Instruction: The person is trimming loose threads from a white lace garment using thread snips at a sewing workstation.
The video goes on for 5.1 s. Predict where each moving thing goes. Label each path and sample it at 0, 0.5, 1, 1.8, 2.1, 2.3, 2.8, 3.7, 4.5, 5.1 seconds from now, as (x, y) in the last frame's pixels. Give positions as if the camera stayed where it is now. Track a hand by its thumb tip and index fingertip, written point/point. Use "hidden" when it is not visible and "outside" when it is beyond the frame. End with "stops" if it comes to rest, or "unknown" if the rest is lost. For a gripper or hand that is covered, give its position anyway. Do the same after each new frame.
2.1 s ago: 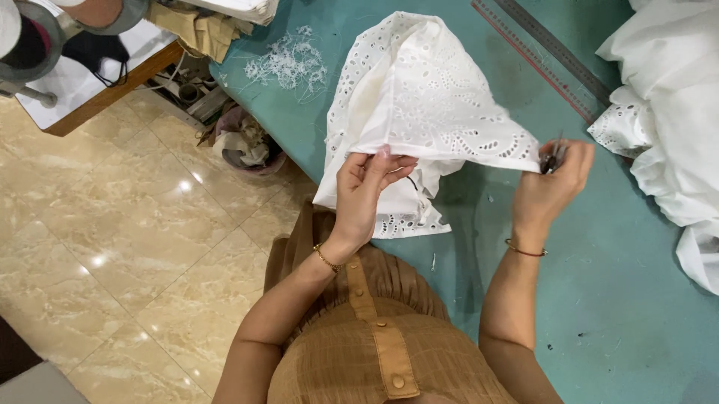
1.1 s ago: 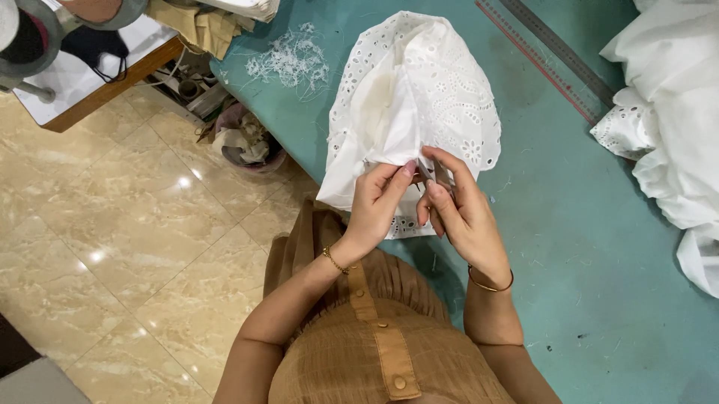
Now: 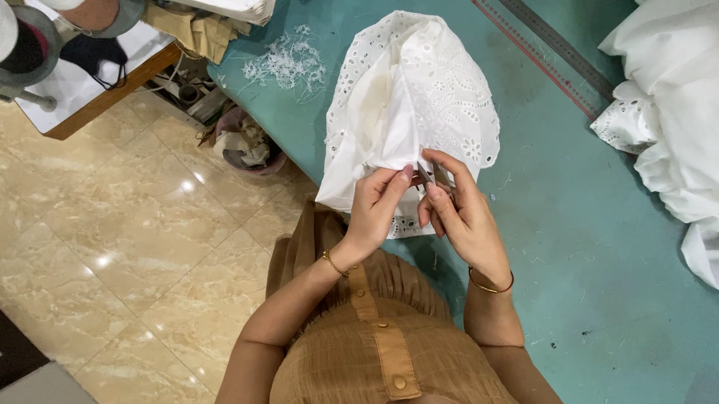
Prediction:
white eyelet lace garment: (409, 118) (404, 117) (408, 125) (413, 134) (411, 133) (409, 130) (415, 138) (408, 130) (397, 131) (401, 130)
metal thread snips: (435, 186) (430, 192) (432, 202) (427, 197) (432, 201) (454, 192) (461, 188) (432, 195) (469, 165) (439, 199)
left hand: (408, 173)/(420, 173) (402, 169)/(420, 171) (411, 174)/(418, 183) (407, 172)/(418, 191) (408, 168)/(417, 197) (408, 167)/(422, 172) (397, 175)/(398, 190) (389, 170)/(382, 193) (383, 166)/(391, 173) (371, 164)/(385, 163)
right hand: (431, 185)/(424, 154) (432, 182)/(427, 149) (432, 180)/(425, 149) (428, 173)/(423, 143) (434, 171)/(427, 134) (462, 160)/(438, 133) (433, 179)/(431, 162) (416, 168)/(419, 166) (440, 162)/(435, 167) (408, 197)/(419, 176)

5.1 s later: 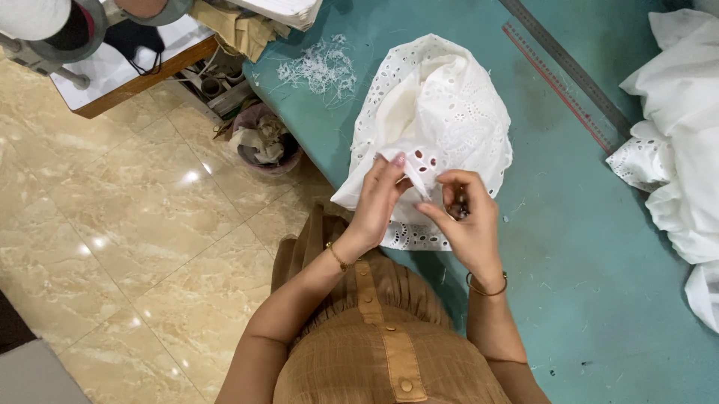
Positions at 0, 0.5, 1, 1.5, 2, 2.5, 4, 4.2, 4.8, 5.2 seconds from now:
metal thread snips: (460, 205) (454, 212) (528, 214) (471, 209) (457, 215) (458, 213) (463, 209) (469, 207) (461, 209) (469, 215)
left hand: (396, 164)/(409, 166) (431, 203)/(425, 195) (434, 189)/(436, 183) (423, 172)/(426, 180) (433, 178)/(436, 176) (430, 187)/(438, 180) (426, 181)/(430, 181) (427, 181)/(427, 177) (431, 185)/(427, 183) (429, 175)/(429, 171)
right hand: (429, 201)/(442, 181) (427, 214)/(442, 198) (505, 197)/(510, 191) (465, 191)/(462, 174) (449, 186)/(456, 182) (444, 184)/(458, 185) (442, 187)/(449, 183) (443, 185)/(455, 186) (452, 186)/(451, 183) (448, 208)/(445, 210)

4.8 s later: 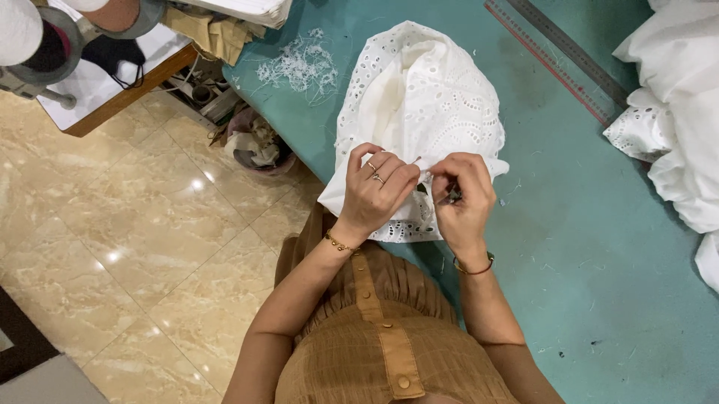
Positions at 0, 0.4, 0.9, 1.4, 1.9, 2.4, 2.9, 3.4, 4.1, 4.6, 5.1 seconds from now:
white eyelet lace garment: (417, 126) (416, 125) (419, 128) (425, 126) (429, 126) (425, 123) (417, 131) (424, 146) (427, 141) (427, 140) (422, 137)
metal thread snips: (451, 194) (459, 199) (455, 197) (452, 194) (448, 192) (472, 182) (472, 170) (478, 165) (495, 146) (472, 164) (458, 185)
left hand: (418, 172)/(413, 171) (414, 162)/(414, 158) (438, 210)/(435, 204) (431, 160)/(439, 162) (438, 160)/(439, 158) (427, 163)/(430, 163) (422, 174)/(416, 156) (418, 175)/(412, 160) (419, 168)/(425, 177) (419, 167)/(417, 166) (422, 178)/(420, 172)
right hand: (439, 171)/(438, 168) (437, 194)/(435, 196) (472, 176)/(467, 180) (481, 169)/(477, 156) (438, 185)/(441, 183) (436, 184)/(451, 157) (448, 159)/(451, 159) (455, 150)/(454, 148) (481, 138)/(472, 146) (448, 156)/(447, 150) (437, 186)/(446, 175)

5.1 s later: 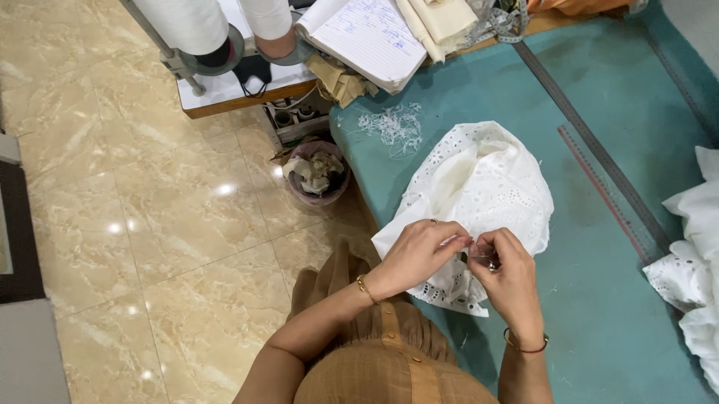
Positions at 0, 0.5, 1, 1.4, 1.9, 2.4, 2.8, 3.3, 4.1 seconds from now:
metal thread snips: (490, 259) (464, 186) (440, 120) (433, 122) (483, 233) (504, 256) (512, 262) (533, 266) (499, 269)
left hand: (464, 240)/(461, 236) (453, 233)/(464, 236) (448, 250)/(448, 248) (444, 247)/(444, 244) (447, 230)/(447, 225) (469, 251)/(464, 245) (469, 258)/(472, 248) (348, 60)/(281, 8) (472, 234)/(481, 255)
right hand: (470, 254)/(481, 247) (463, 230)/(482, 254) (436, 118)/(426, 110) (428, 122)/(435, 125) (459, 233)/(461, 225) (479, 256)/(478, 250) (488, 260)/(491, 252) (513, 244)/(518, 231) (494, 244)/(491, 232)

